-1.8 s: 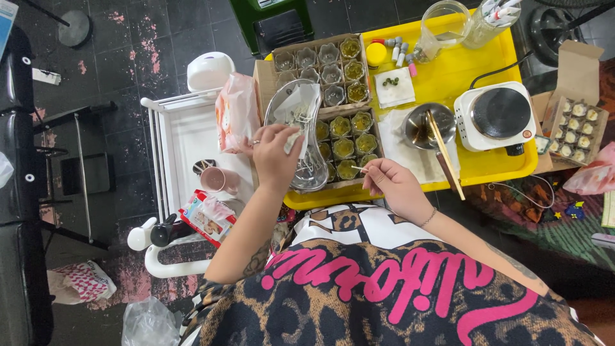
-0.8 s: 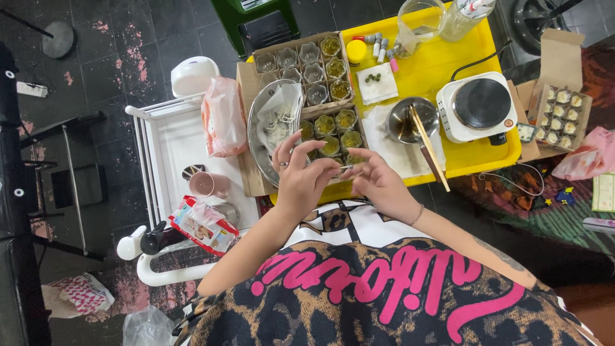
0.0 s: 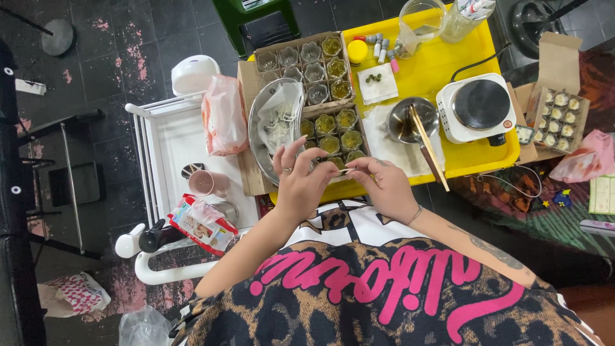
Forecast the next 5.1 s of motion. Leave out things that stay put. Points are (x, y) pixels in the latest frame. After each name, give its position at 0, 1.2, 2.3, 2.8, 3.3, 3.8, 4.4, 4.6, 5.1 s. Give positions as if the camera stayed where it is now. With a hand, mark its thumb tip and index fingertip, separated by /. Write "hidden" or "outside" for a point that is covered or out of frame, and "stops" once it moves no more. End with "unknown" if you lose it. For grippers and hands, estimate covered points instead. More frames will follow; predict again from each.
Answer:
short white candle wick with metal tab: (345, 170) (347, 172) (337, 151) hidden hidden hidden hidden hidden hidden
left hand: (330, 173)/(333, 171) (342, 181)/(340, 173) (333, 148)/(330, 146) (338, 119)/(337, 119) (336, 121)/(337, 120) (337, 123)/(338, 123) stops
right hand: (353, 173)/(351, 166) (358, 172)/(351, 168) (371, 174)/(362, 158) (381, 182)/(371, 174) (383, 181)/(369, 179) stops

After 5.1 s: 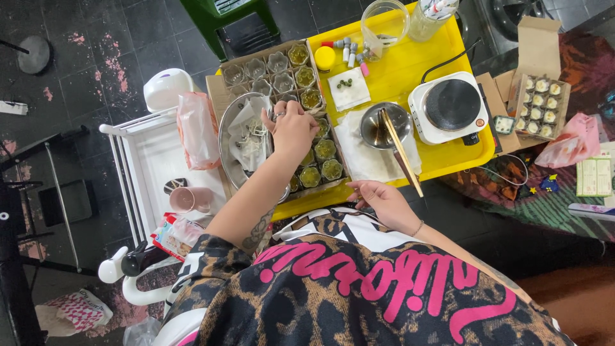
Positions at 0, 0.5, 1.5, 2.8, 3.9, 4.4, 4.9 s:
short white candle wick with metal tab: hidden hidden hidden hidden (311, 170) (319, 183) (327, 182)
left hand: (316, 131)/(315, 132) (319, 119)/(311, 126) (291, 117)/(288, 121) (255, 135)/(260, 138) (300, 168)/(302, 161) (313, 180)/(313, 174) (315, 180)/(314, 175)
right hand: (363, 187)/(349, 187) (362, 187)/(348, 187) (360, 189)/(346, 188) (362, 188)/(349, 191) (329, 182)/(319, 167) (327, 188)/(319, 177) (334, 191)/(333, 184)

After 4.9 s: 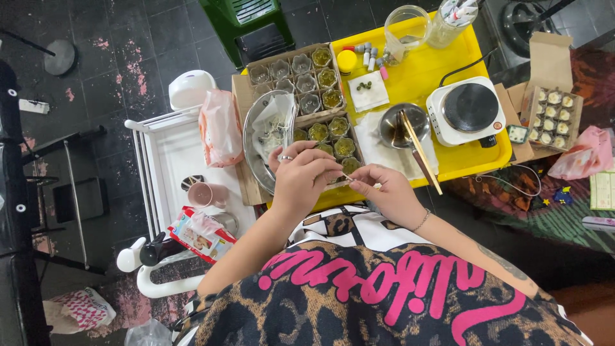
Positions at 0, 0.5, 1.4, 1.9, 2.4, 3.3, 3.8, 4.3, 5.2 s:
short white candle wick with metal tab: (347, 177) (345, 190) hidden hidden hidden hidden hidden hidden hidden
left hand: (336, 173)/(336, 168) (338, 188)/(336, 184) (319, 148)/(316, 148) (341, 143)/(338, 140) stops
right hand: (353, 186)/(351, 180) (351, 196)/(352, 190) (366, 205)/(361, 188) (373, 206)/(368, 190) (374, 206)/(369, 191) stops

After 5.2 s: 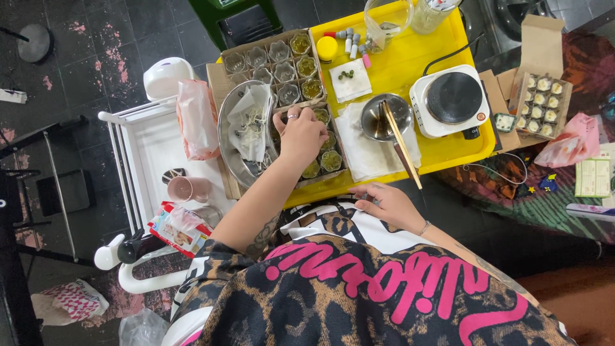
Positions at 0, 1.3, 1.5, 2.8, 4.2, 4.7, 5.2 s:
short white candle wick with metal tab: hidden hidden hidden hidden (261, 123) (306, 140) hidden
left hand: (325, 141)/(324, 136) (326, 130)/(318, 133) (322, 131)/(316, 136) (257, 125)/(262, 125) (267, 117)/(266, 117) (299, 143)/(304, 138) (264, 162)/(261, 161)
right hand: (356, 204)/(352, 191) (357, 201)/(354, 187) (355, 199)/(352, 185) (340, 145)/(338, 137) (362, 163)/(359, 155) (326, 155)/(318, 139) (341, 165)/(334, 156)

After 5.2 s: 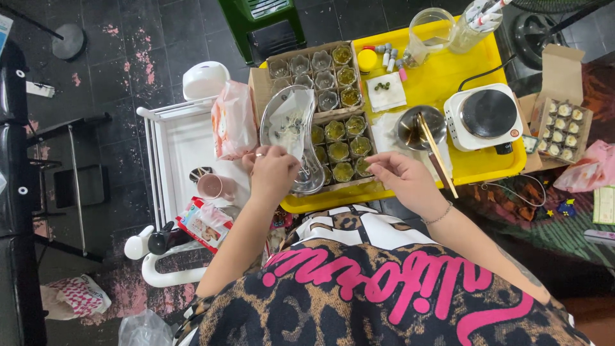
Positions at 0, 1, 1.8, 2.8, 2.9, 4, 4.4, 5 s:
short white candle wick with metal tab: hidden hidden hidden hidden hidden (317, 156) (343, 170) (357, 181)
left hand: (296, 164)/(293, 162) (300, 124)/(292, 122) (296, 124)/(292, 122) (293, 128)/(289, 126) (295, 129)/(290, 127) (310, 159)/(307, 155) (334, 172)/(333, 165) (350, 185)/(347, 178)
right hand: (375, 170)/(368, 162) (385, 183)/(378, 176) (382, 185)/(374, 179) (325, 146)/(324, 138) (315, 141)/(313, 132) (319, 170)/(319, 151) (348, 179)/(348, 170) (361, 188)/(360, 182)

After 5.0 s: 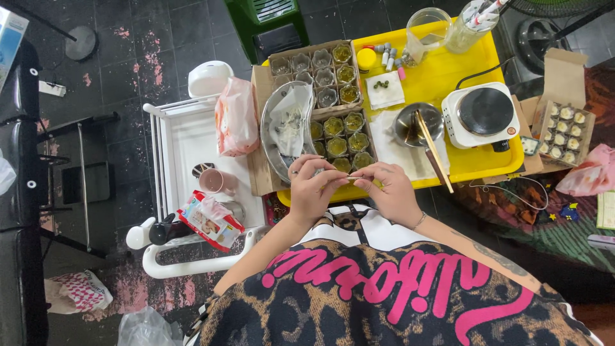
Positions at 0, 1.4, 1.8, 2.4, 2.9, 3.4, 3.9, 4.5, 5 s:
short white candle wick with metal tab: (352, 178) (348, 173) (350, 176) (357, 177) (357, 182) hidden hidden (364, 161) (355, 169)
left hand: (345, 182)/(342, 175) (338, 177)/(334, 164) (342, 178)/(341, 169) (346, 182)/(349, 176) (347, 184)/(349, 178) (345, 169)/(344, 170) (357, 163)/(357, 160) (359, 160)/(358, 157) (354, 161)/(351, 159)
right hand: (356, 185)/(355, 180) (355, 183)/(357, 175) (360, 184)/(359, 177) (365, 185)/(359, 183) (365, 186)/(358, 185) (382, 174)/(375, 160) (393, 170)/(380, 172) (365, 168)/(369, 158) (361, 177)/(359, 168)

